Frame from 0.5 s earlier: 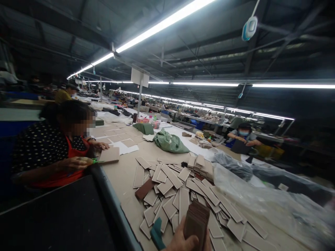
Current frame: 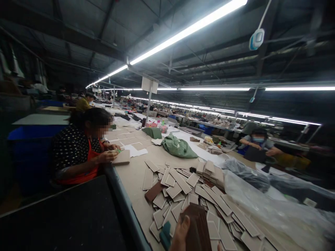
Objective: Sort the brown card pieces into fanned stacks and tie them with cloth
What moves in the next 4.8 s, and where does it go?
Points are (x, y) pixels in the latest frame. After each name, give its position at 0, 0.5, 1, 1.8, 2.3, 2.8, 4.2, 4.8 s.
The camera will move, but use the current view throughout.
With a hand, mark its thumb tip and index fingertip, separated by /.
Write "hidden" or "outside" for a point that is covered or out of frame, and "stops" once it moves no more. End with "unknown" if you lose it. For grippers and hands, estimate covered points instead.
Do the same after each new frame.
small bunch of brown cards: (197, 227) outside outside outside hidden hidden hidden hidden
left hand: (191, 217)/(196, 207) (202, 231)/(203, 233) (238, 247)/(236, 240) outside outside unknown

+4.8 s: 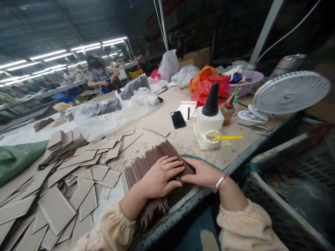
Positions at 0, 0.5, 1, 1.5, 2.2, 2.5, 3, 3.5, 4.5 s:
left hand: (182, 186)/(187, 169) (181, 186)/(186, 170) (180, 186)/(185, 171) (181, 185)/(185, 171) (178, 184)/(183, 172) (177, 183)/(181, 174) stops
right hand: (183, 178)/(177, 161) (189, 180)/(179, 164) (190, 180)/(180, 167) (190, 179)/(181, 163) (190, 177)/(183, 170) (189, 184)/(185, 170) (188, 182)/(185, 171) (187, 179)/(185, 170) (187, 178)/(182, 170)

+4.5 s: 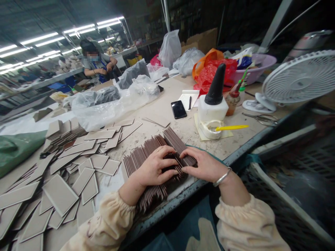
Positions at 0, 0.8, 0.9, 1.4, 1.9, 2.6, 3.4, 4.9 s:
left hand: (177, 173)/(180, 166) (177, 173)/(181, 166) (177, 173)/(181, 166) (176, 172)/(180, 165) (172, 169)/(176, 166) (172, 170)/(176, 170) (170, 170)/(174, 171) (161, 175)/(169, 174)
right hand: (186, 168)/(181, 160) (188, 165)/(179, 148) (188, 165)/(180, 148) (189, 163)/(182, 167) (185, 163)/(182, 166) (185, 163)/(183, 167) (180, 169)/(185, 163) (180, 173)/(176, 169)

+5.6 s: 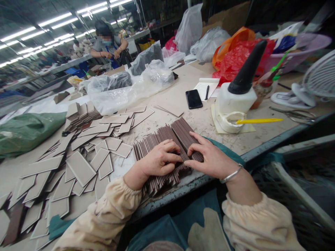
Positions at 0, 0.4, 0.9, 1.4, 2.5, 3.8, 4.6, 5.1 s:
fanned stack of brown cards: (166, 144) (164, 146) (165, 146) (165, 146) (165, 148) (166, 150) stops
left hand: (174, 163)/(183, 164) (171, 164)/(181, 165) (174, 163)/(183, 164) (173, 162)/(183, 164) (163, 185)/(178, 179) (162, 187)/(176, 180) (164, 188)/(176, 180) (160, 189)/(171, 183)
right hand: (188, 162)/(190, 158) (192, 161)/(185, 153) (186, 166)/(186, 164) (183, 170)/(186, 163) (188, 166)/(185, 159) (188, 166)/(183, 167) (186, 167)/(183, 167) (178, 173)/(183, 165)

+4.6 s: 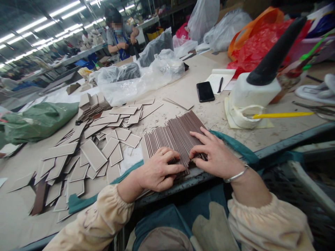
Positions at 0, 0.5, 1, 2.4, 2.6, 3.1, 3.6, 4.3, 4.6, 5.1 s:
left hand: (173, 177)/(186, 171) (169, 178)/(180, 173) (169, 179)/(181, 173) (167, 180)/(174, 174) (167, 180)/(174, 174) (167, 181)/(174, 174) (155, 186)/(163, 180) (159, 188)/(166, 181) (159, 188)/(165, 181) (148, 188)/(151, 180)
right hand: (196, 159)/(192, 159) (187, 164)/(192, 157) (187, 163)/(182, 165) (177, 176)/(182, 162) (178, 173)/(182, 161) (184, 169)/(176, 163) (179, 169)/(175, 168) (175, 168)/(174, 168) (171, 169)/(171, 157) (172, 169)/(166, 173)

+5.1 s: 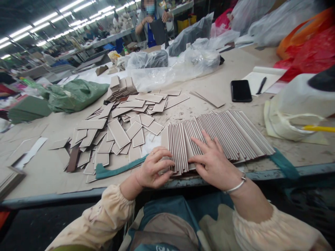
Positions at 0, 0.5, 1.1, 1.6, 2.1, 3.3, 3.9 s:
fanned stack of brown cards: (211, 139) (209, 141) (210, 140) (210, 141) (210, 140) (210, 140) (198, 144)
teal cloth strip: (133, 165) (133, 165) (133, 165) (133, 165) (133, 165) (133, 165) (152, 154)
left hand: (172, 173)/(177, 167) (172, 180)/(173, 168) (174, 177)/(173, 167) (175, 178)/(170, 160) (171, 174)/(169, 158) (173, 174)/(172, 159) (147, 158)/(148, 150)
right hand: (198, 162)/(190, 164) (190, 169)/(188, 165) (184, 175)/(189, 166) (181, 172)/(189, 164) (185, 170)/(189, 164) (185, 170)/(189, 164) (215, 144)/(215, 136)

